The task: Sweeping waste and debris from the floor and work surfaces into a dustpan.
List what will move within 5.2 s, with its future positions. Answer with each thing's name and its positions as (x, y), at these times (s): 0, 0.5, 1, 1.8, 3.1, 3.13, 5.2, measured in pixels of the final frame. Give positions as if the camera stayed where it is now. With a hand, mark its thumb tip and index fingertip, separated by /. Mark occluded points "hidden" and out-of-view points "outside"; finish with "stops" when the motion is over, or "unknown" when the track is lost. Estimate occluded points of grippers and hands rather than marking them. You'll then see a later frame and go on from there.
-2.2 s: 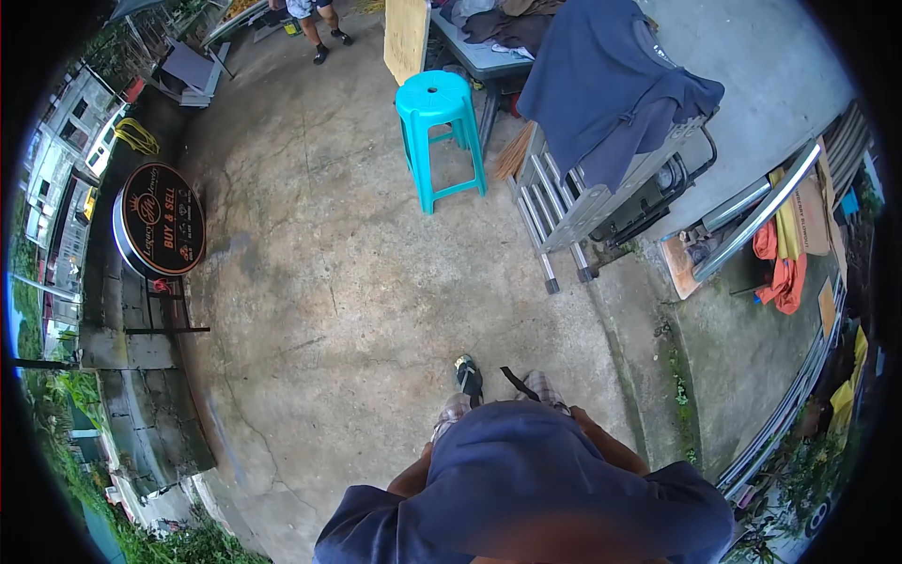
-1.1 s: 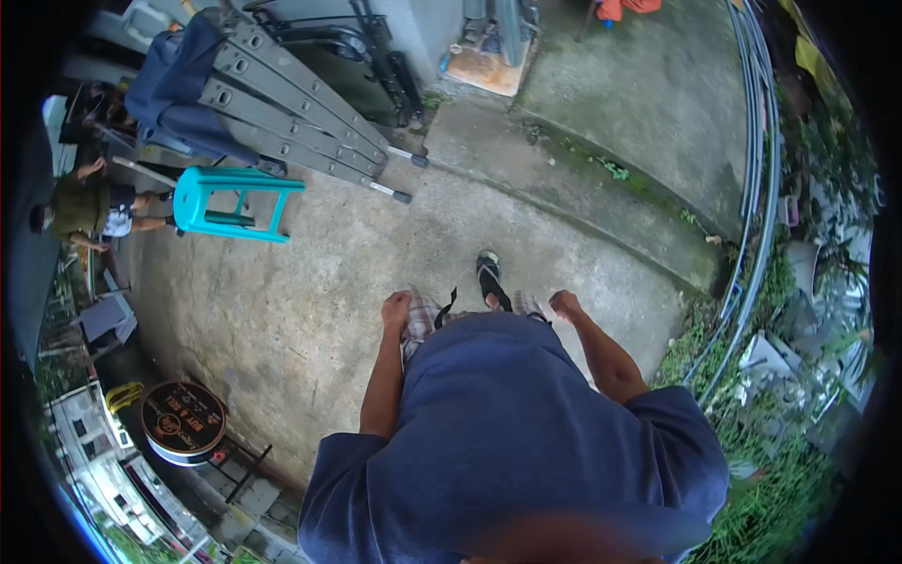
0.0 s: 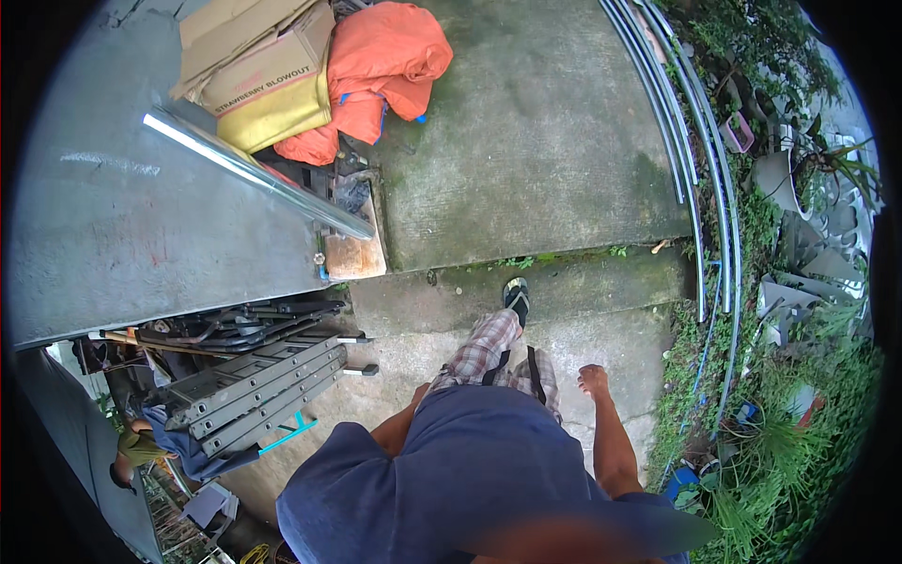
left hand: (465, 357)/(459, 358) (486, 302)/(480, 312) (603, 189)/(592, 204) outside outside outside outside
right hand: (581, 373)/(577, 376) (644, 298)/(633, 298) (708, 126)/(706, 128) outside outside outside outside

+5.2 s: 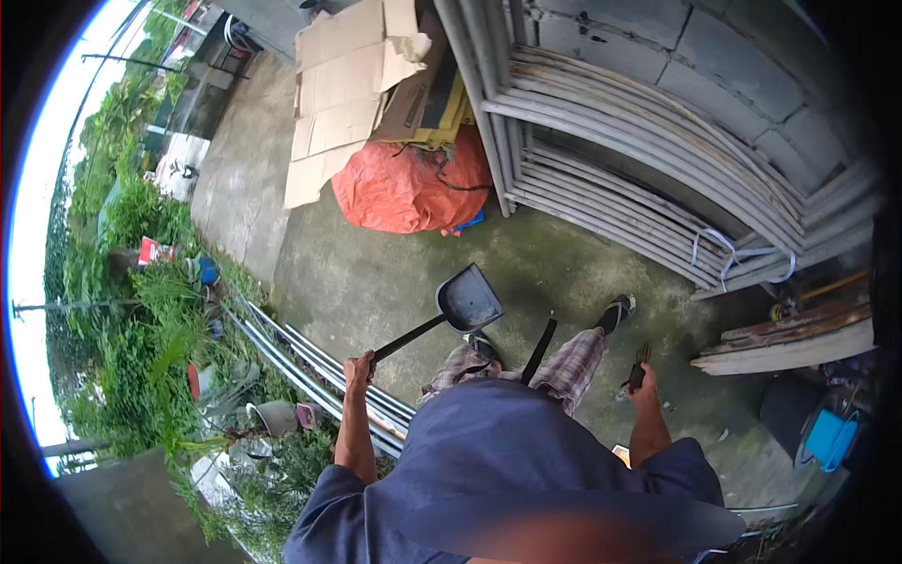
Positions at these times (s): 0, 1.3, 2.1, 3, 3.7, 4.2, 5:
black long-handled dustpan: (465, 302) (193, 238) (196, 157) (214, 71) (230, 30) outside outside
short stick broom with black grip: (640, 367) hidden (231, 140) (228, 79) (243, 30) (257, 11) outside
left hand: (371, 351)/(373, 367) (191, 281)/(194, 283) (187, 188)/(189, 189) (201, 93)/(202, 94) (221, 43)/(221, 45) (239, 12)/(240, 13) outside
right hand: (643, 360)/(634, 371) (261, 227)/(266, 229) (243, 142)/(245, 147) (238, 83)/(239, 85) (250, 33)/(251, 35) (264, 16)/(264, 17) outside

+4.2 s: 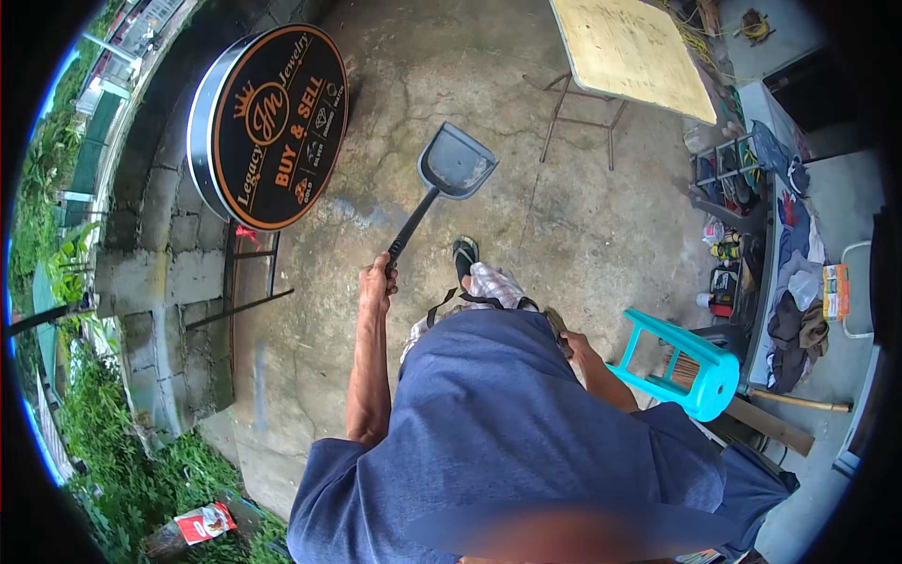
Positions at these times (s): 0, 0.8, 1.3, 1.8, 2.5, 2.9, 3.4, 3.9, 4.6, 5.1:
black long-handled dustpan: (454, 164) outside outside outside outside outside outside outside outside outside
short stick broom with black grip: (557, 327) outside outside outside outside outside outside outside outside outside
left hand: (383, 254)/(390, 266) outside outside outside outside outside outside outside outside outside
right hand: (559, 333)/(558, 339) outside/(489, 5) outside outside outside outside outside outside outside outside

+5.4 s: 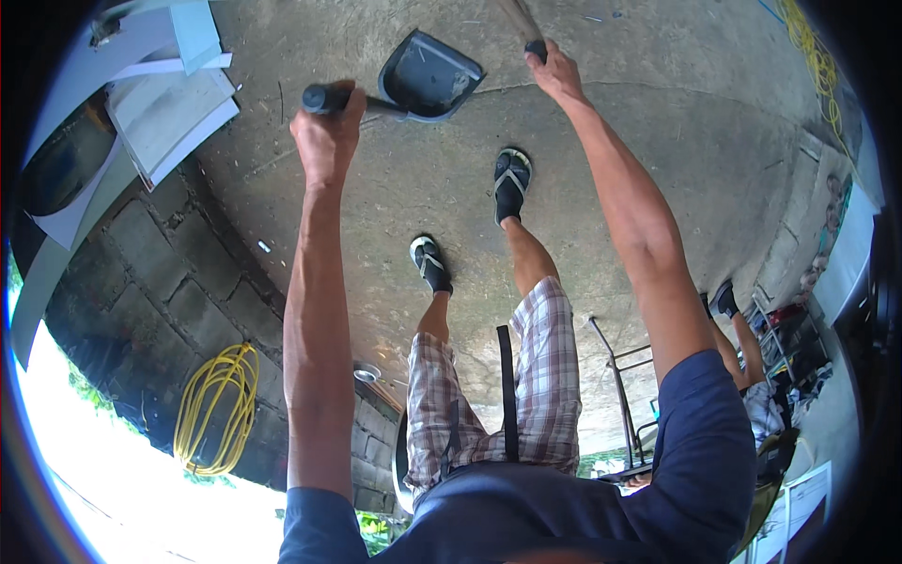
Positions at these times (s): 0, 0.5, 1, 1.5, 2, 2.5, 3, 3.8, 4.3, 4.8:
black long-handled dustpan: (426, 79) (416, 56) (434, 49) (430, 53) (410, 70) (371, 101) (326, 113) (324, 101) (302, 117) (296, 167)
short stick broom with black grip: (523, 24) (573, 50) (571, 72) (518, 77) (514, 72) (301, 144) (254, 188) (261, 166) (289, 159) (293, 138)
left hand: (360, 91)/(352, 84) (378, 71)/(372, 63) (408, 73)/(400, 65) (409, 71)/(400, 64) (381, 103)/(375, 92) (358, 201)/(339, 181) (307, 214)/(299, 196) (311, 192)/(299, 171) (310, 212)/(299, 187) (334, 231)/(316, 194)
right hand: (525, 58)/(544, 48) (585, 85)/(596, 80) (586, 109)/(598, 98) (532, 119)/(546, 105) (527, 118)/(534, 113) (363, 219)/(367, 160) (372, 169)/(370, 161) (400, 94)/(388, 88) (394, 102)/(395, 99) (412, 60)/(411, 54)

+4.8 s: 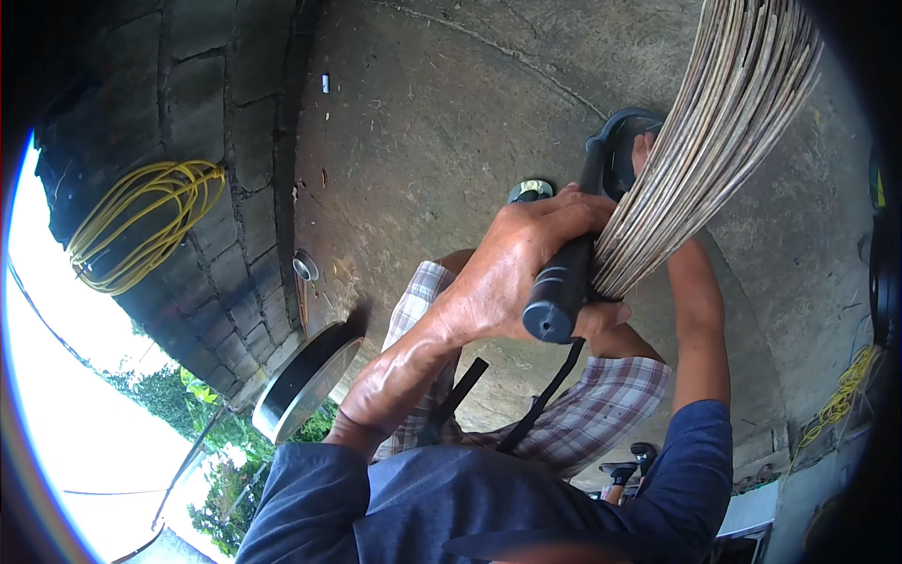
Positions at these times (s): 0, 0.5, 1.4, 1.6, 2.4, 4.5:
black long-handled dustpan: (623, 152) (657, 396) outside hidden hidden hidden
short stick broom with black grip: (698, 148) (731, 396) hidden hidden hidden hidden
small metal blind rivet: hidden hidden outside (762, 551) hidden hidden
left hand: (602, 313)/(608, 222) (609, 497)/(629, 437) outside/(769, 561) unknown
right hand: (614, 91)/(616, 85) (672, 310)/(672, 297) outside/(742, 561) (760, 555)/(765, 547) unknown

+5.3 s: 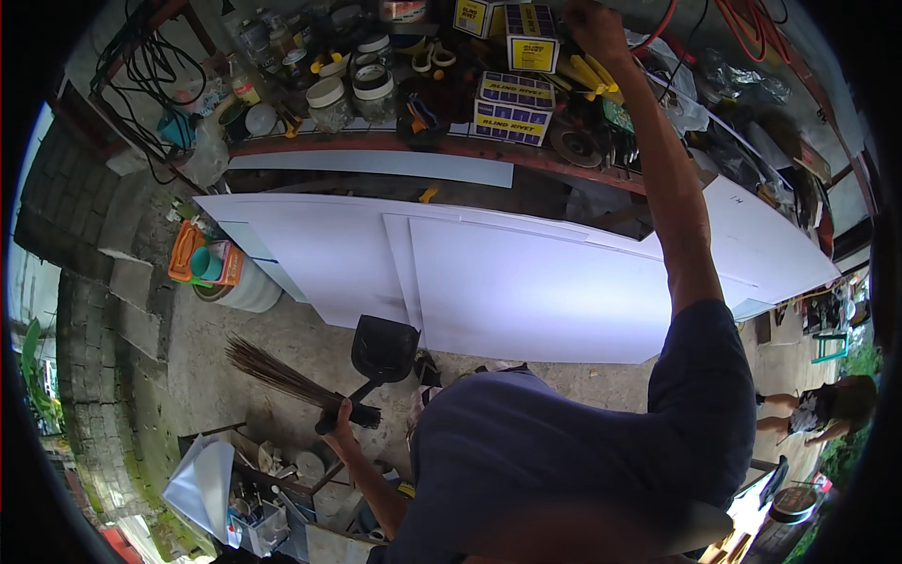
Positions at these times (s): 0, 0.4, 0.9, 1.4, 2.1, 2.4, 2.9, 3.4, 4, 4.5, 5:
black long-handled dustpan: (383, 350) (350, 334) (349, 324) (435, 324) (522, 373) (581, 394) (646, 434) (640, 445) (617, 449) (616, 448) (620, 442)
short stick broom with black grip: (299, 384) (269, 351) (272, 326) (341, 313) (446, 341) (543, 335) (658, 408) (574, 471) (520, 501) (567, 459) (559, 470)
left hand: (345, 403)/(339, 402) (308, 379)/(304, 378) (308, 365)/(300, 362) (372, 368)/(357, 354) (448, 396)/(441, 381) (527, 395)/(525, 376) (642, 406)/(635, 394) (648, 418)/(646, 416) (629, 432)/(628, 431) stops
right hand: (572, 16)/(571, 10) (562, 17)/(558, 11) (576, 50)/(580, 47) (507, 232)/(515, 227) (446, 404)/(456, 385) (499, 411)/(518, 385) (632, 423)/(629, 413) (569, 468)/(561, 470) (521, 496)/(515, 495) (558, 457)/(554, 463) (552, 465)/(549, 473)

